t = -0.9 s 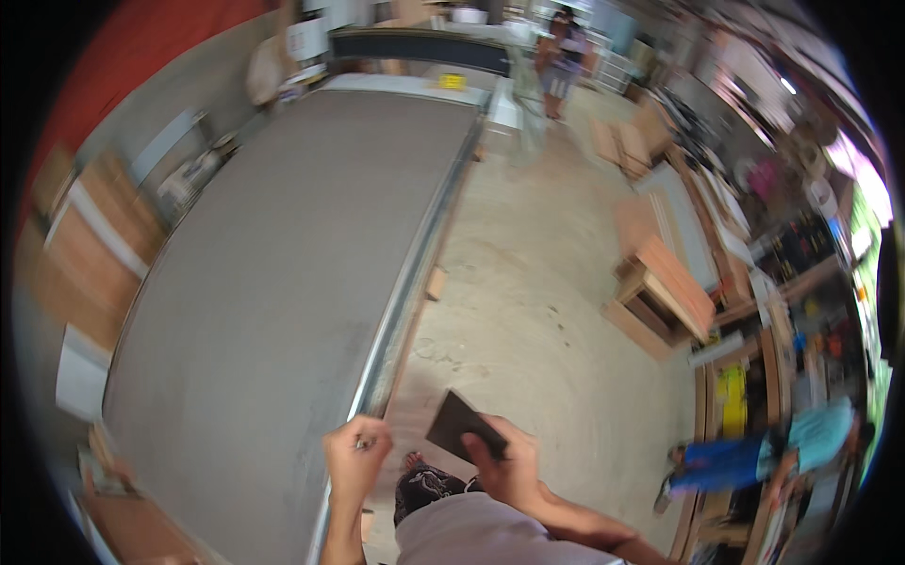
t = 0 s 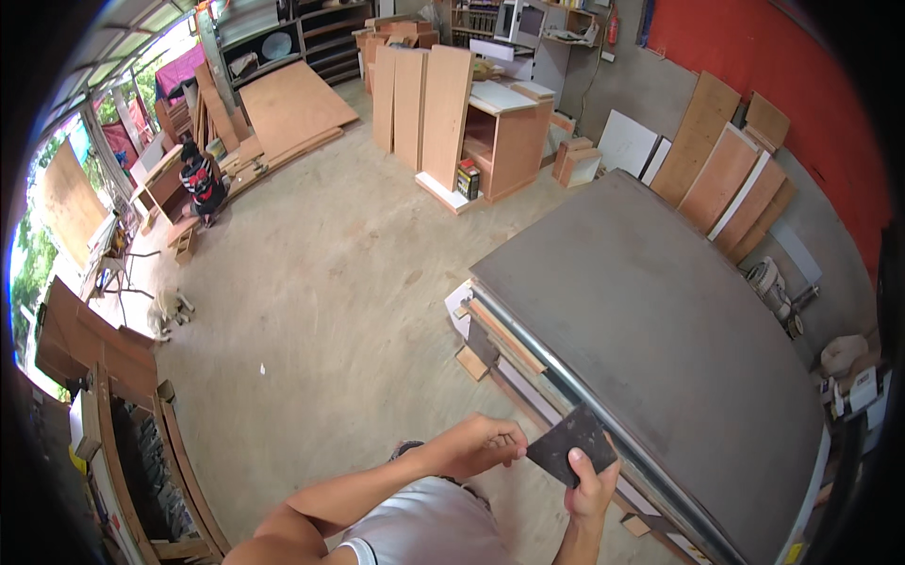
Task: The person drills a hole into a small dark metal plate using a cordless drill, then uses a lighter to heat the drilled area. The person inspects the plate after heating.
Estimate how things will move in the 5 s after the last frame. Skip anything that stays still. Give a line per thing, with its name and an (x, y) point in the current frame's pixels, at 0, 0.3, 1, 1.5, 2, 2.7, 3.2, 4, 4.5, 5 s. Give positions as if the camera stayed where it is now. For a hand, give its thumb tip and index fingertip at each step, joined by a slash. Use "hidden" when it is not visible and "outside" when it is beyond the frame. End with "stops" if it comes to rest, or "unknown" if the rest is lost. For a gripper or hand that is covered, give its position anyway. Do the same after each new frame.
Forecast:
small dark plate: (570, 446) (426, 401) (346, 271) (363, 179) (456, 133) (489, 209) (472, 216) stops
flat red scraper card: (465, 165) (465, 165) (465, 165) (465, 165) (465, 165) (465, 165) (467, 168) (469, 172) (473, 148) (478, 152)
left hand: (523, 449)/(520, 451) (392, 407)/(397, 408) (332, 267)/(328, 276) (355, 179)/(346, 185) (447, 132)/(441, 133) (462, 170)/(453, 181) (462, 167)/(462, 168) (464, 171)/(466, 170) (470, 144)/(471, 145) (480, 163)/(477, 160)
right hand: (578, 448)/(581, 426) (423, 399)/(423, 392) (341, 271)/(347, 277) (361, 175)/(362, 177) (454, 129)/(455, 133) (486, 210)/(496, 209) (469, 216)/(479, 218) stops

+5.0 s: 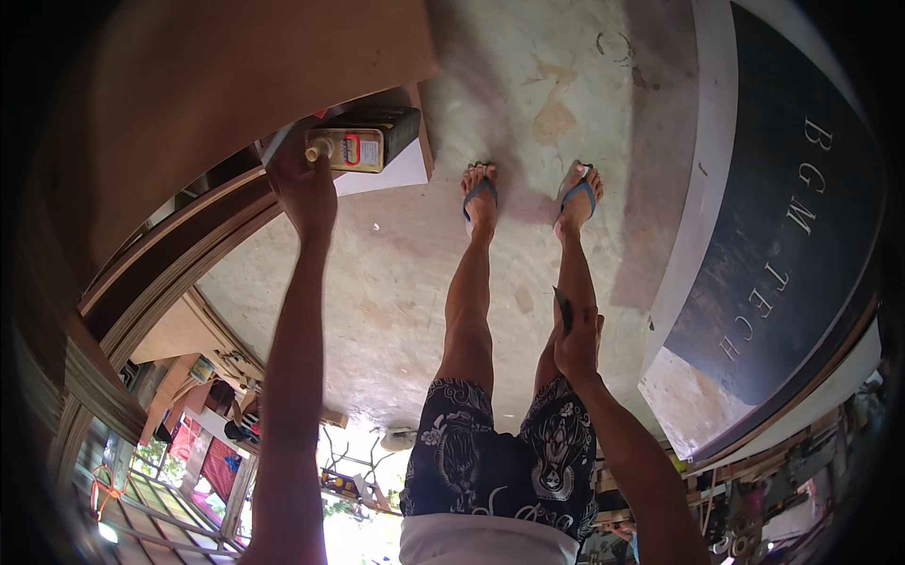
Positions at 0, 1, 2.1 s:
small dark plate: (564, 311) (606, 386) (546, 464)
black and yellow rectangular tin can: (362, 141) (385, 238) (769, 457)
flat red scraper card: (279, 143) (326, 99) hidden
left hand: (330, 145)/(306, 139) (394, 295)/(383, 250) (733, 512)/(776, 508)
right hand: (564, 328)/(573, 299) (583, 396)/(622, 387) (549, 464)/(546, 459)

